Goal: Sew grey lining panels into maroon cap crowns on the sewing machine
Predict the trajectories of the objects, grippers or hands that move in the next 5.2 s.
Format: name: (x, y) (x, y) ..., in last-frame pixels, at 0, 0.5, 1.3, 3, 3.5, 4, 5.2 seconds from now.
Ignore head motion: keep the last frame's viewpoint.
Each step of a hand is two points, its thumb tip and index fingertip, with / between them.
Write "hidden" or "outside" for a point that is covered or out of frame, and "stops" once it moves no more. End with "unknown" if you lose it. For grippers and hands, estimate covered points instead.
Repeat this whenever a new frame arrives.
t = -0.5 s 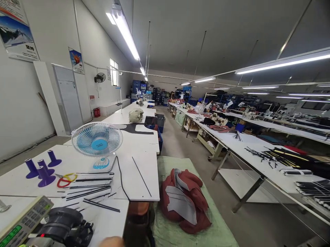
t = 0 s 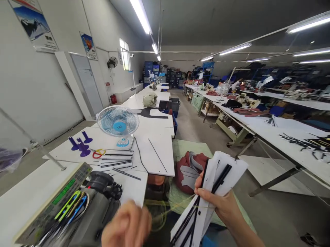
bundle of white strips with black edging: (206, 202) (170, 218) (184, 244) (144, 174) (148, 184) (139, 164) hidden
single white strip with black edging: (158, 156) (158, 156) (158, 156) (158, 156) (160, 155) (158, 146) (140, 164)
yellow rubber band: (164, 208) (171, 218) (183, 236) (136, 154) (141, 168) (129, 144) hidden
left hand: (145, 208)/(157, 204) outside (173, 218)/(170, 211) (146, 164)/(143, 168) (154, 180)/(154, 187) (143, 156)/(141, 159) unknown
right hand: (196, 190)/(197, 185) (169, 222)/(165, 212) (170, 244)/(168, 236) unknown

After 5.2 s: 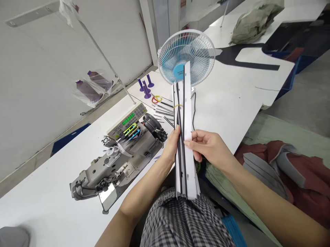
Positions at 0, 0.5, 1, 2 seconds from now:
bundle of white strips with black edging: hidden (180, 143) (181, 141) (190, 133)
single white strip with black edging: (189, 130) (195, 161) (193, 162) (197, 147)
yellow rubber band: hidden (168, 114) (176, 113) (189, 121)

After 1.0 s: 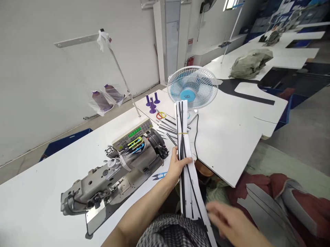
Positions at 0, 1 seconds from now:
bundle of white strips with black edging: (186, 161) (195, 155)
single white strip with black edging: (196, 187) (203, 173)
yellow rubber band: (183, 133) (195, 143)
left hand: (193, 159)/(183, 151) (199, 148)/(197, 151)

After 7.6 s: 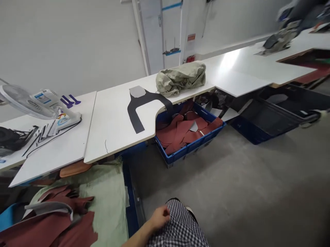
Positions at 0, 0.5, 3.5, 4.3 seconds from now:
stack of maroon fabric panels: (176, 136) (176, 136) (140, 112) (139, 111)
left hand: (168, 219)/(168, 215) (170, 139)/(170, 139) unknown

